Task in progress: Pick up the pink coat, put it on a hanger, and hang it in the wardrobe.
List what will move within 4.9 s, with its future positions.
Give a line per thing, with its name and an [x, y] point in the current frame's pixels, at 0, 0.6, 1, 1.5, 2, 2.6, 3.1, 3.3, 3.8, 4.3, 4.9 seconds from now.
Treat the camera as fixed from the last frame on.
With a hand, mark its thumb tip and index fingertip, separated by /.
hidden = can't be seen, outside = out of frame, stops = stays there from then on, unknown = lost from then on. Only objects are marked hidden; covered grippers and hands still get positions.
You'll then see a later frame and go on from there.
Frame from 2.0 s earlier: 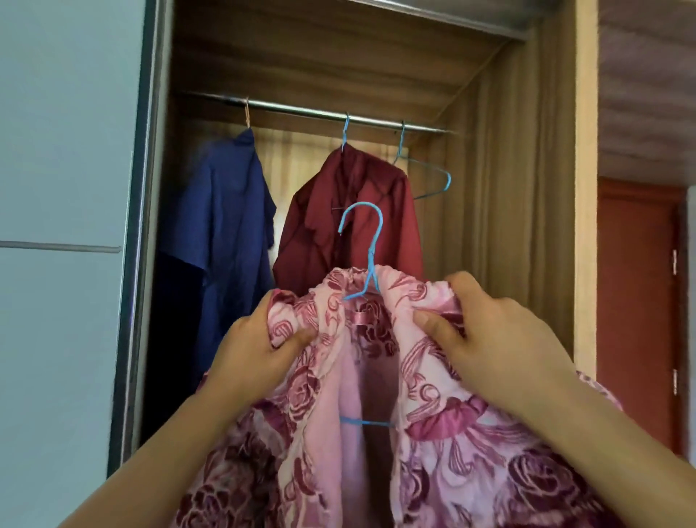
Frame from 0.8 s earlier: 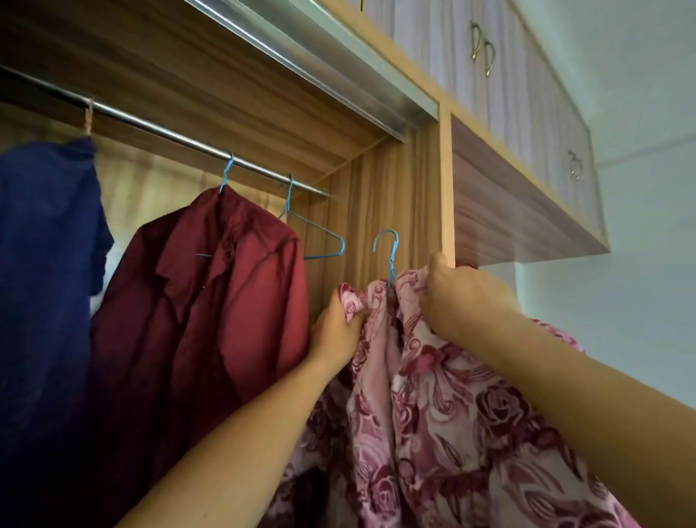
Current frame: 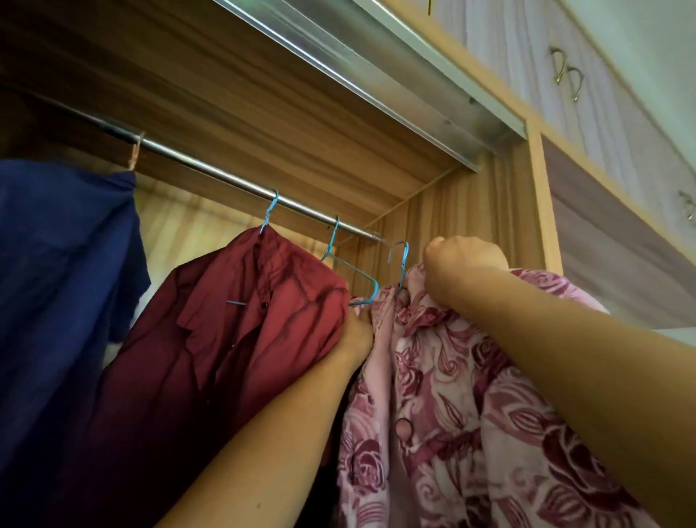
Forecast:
pink floral coat on a blue hanger: [446, 419] [399, 351] [377, 360] [388, 390] [371, 469] outside hidden hidden hidden hidden hidden
left hand: [366, 307]/[361, 309] [365, 310]/[374, 308] [337, 337]/[332, 317] [318, 361]/[320, 314] [291, 463]/[303, 425] outside unknown
right hand: [433, 264]/[438, 255] [399, 228]/[401, 219] [366, 254]/[374, 249] [371, 266]/[375, 249] [353, 419]/[368, 368] outside unknown

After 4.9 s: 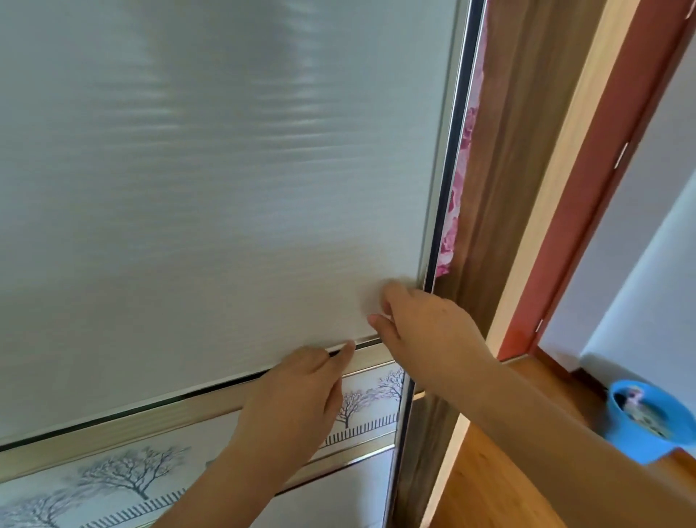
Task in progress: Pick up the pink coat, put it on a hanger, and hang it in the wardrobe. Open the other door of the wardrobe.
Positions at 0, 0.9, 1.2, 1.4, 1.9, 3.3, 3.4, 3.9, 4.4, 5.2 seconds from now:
white sliding wardrobe door with tree pattern: [207, 212] [300, 219] [279, 234] outside stops
left hand: [333, 393]/[350, 351] [418, 393]/[420, 337] [411, 359]/[416, 333] [371, 377]/[371, 360] outside outside outside outside outside outside
right hand: [368, 310]/[383, 307] [441, 296]/[452, 295] [442, 309]/[450, 315] [406, 359]/[407, 357] [213, 527]/[214, 497] outside outside outside outside outside

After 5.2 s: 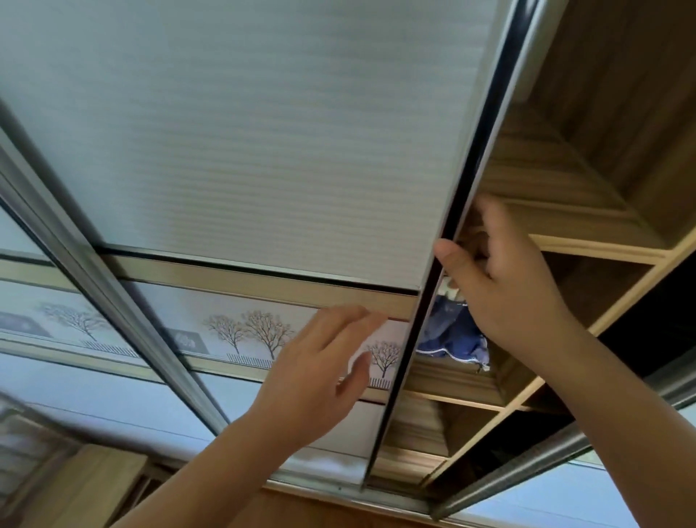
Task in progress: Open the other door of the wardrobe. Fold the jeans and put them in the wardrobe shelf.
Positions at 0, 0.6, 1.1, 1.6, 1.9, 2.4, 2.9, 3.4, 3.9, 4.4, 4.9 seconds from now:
white sliding wardrobe door with tree pattern: [261, 174] [168, 158] [114, 147] [69, 142] [53, 148] [107, 224] hidden hidden hidden hidden hidden
left hand: [368, 351]/[380, 311] [327, 337]/[325, 285] [259, 321]/[258, 277] [211, 314]/[211, 271] [197, 315]/[202, 271] [323, 366]/[327, 335] [609, 527]/[613, 491] outside unknown
right hand: [435, 240]/[445, 198] [291, 226]/[317, 198] [207, 208]/[226, 174] [178, 217]/[163, 167] [175, 233]/[157, 167] [397, 379]/[396, 355] outside outside unknown

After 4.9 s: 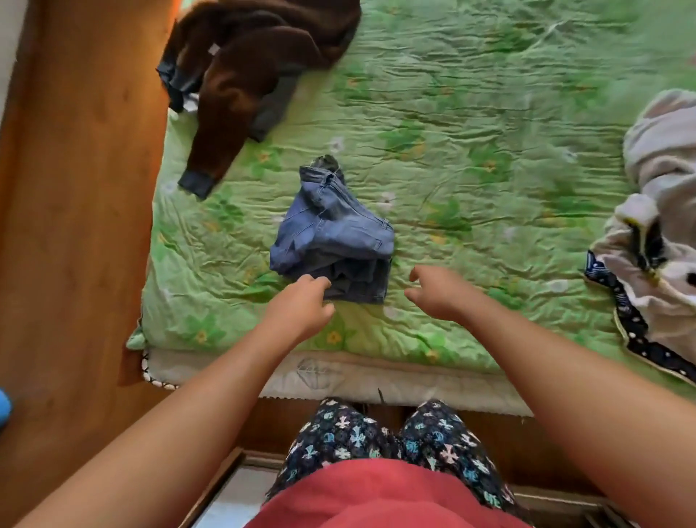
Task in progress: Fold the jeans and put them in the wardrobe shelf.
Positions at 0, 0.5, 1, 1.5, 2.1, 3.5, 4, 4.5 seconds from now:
blue jeans: [334, 236] [334, 236] [339, 225] [332, 230] [413, 164] outside outside outside
left hand: [332, 304]/[328, 283] [355, 302]/[356, 288] [363, 289]/[359, 289] [338, 260]/[342, 257] [286, 104]/[287, 56] outside unknown
right hand: [408, 290]/[414, 283] [390, 290]/[394, 286] [374, 257]/[373, 251] [367, 230]/[361, 222] outside unknown

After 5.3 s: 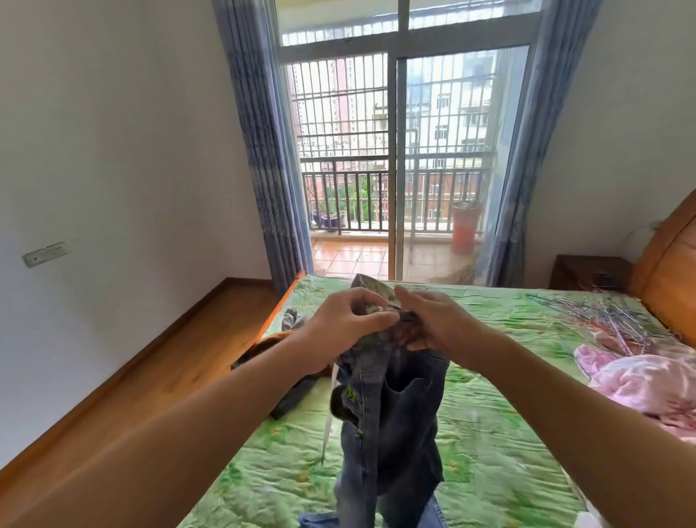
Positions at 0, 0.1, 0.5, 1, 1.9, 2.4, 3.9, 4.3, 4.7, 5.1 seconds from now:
blue jeans: [389, 419] [392, 418] [377, 420] [360, 420] [366, 432] [366, 435] [376, 367] [367, 375] [361, 387] [329, 380]
left hand: [394, 311]/[389, 306] [363, 307]/[373, 309] [276, 355]/[271, 348] [280, 348]/[271, 346] [309, 370]/[291, 368] [298, 382]/[314, 378] [322, 277]/[342, 285] [367, 276]/[379, 244] [385, 324]/[381, 260] [311, 278]/[332, 237]
right hand: [390, 290]/[388, 314] [392, 316]/[408, 321] [458, 313]/[446, 331] [448, 398]/[456, 344] [451, 370]/[453, 360] [420, 362]/[442, 372] [425, 262]/[406, 264] [385, 267]/[381, 270] [397, 280]/[380, 264] [412, 282]/[412, 275]

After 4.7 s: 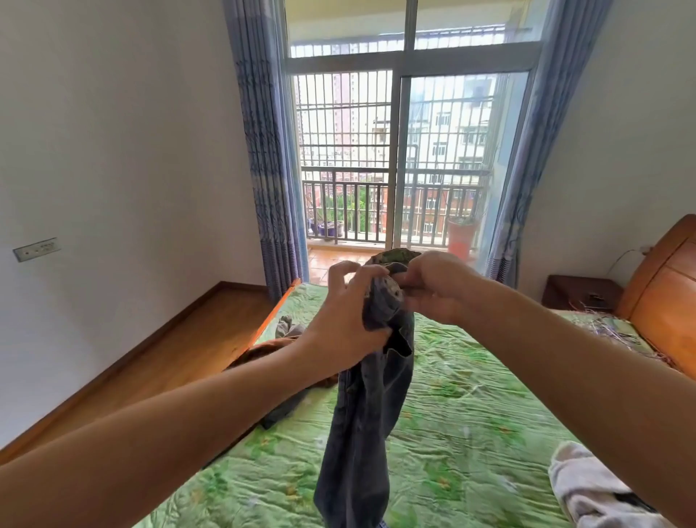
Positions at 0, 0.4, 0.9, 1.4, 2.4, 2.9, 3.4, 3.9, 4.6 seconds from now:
blue jeans: [364, 397] [332, 389] [350, 321] [375, 334] [319, 334] [353, 347] [368, 365] [319, 367] [315, 295]
left hand: [390, 336]/[389, 272] [319, 286]/[342, 247] [300, 179]/[304, 152] [384, 216]/[382, 161] [329, 188]/[316, 177] [315, 217]/[313, 203] [375, 223]/[371, 214] [341, 246]/[333, 231] [241, 168]/[253, 123]
right hand: [402, 292]/[386, 276] [417, 295]/[417, 288] [397, 207]/[392, 190] [387, 202]/[381, 187] [396, 306]/[379, 312] [414, 329]/[421, 334] [399, 323]/[395, 313] [344, 243]/[343, 211] [412, 180]/[411, 155]

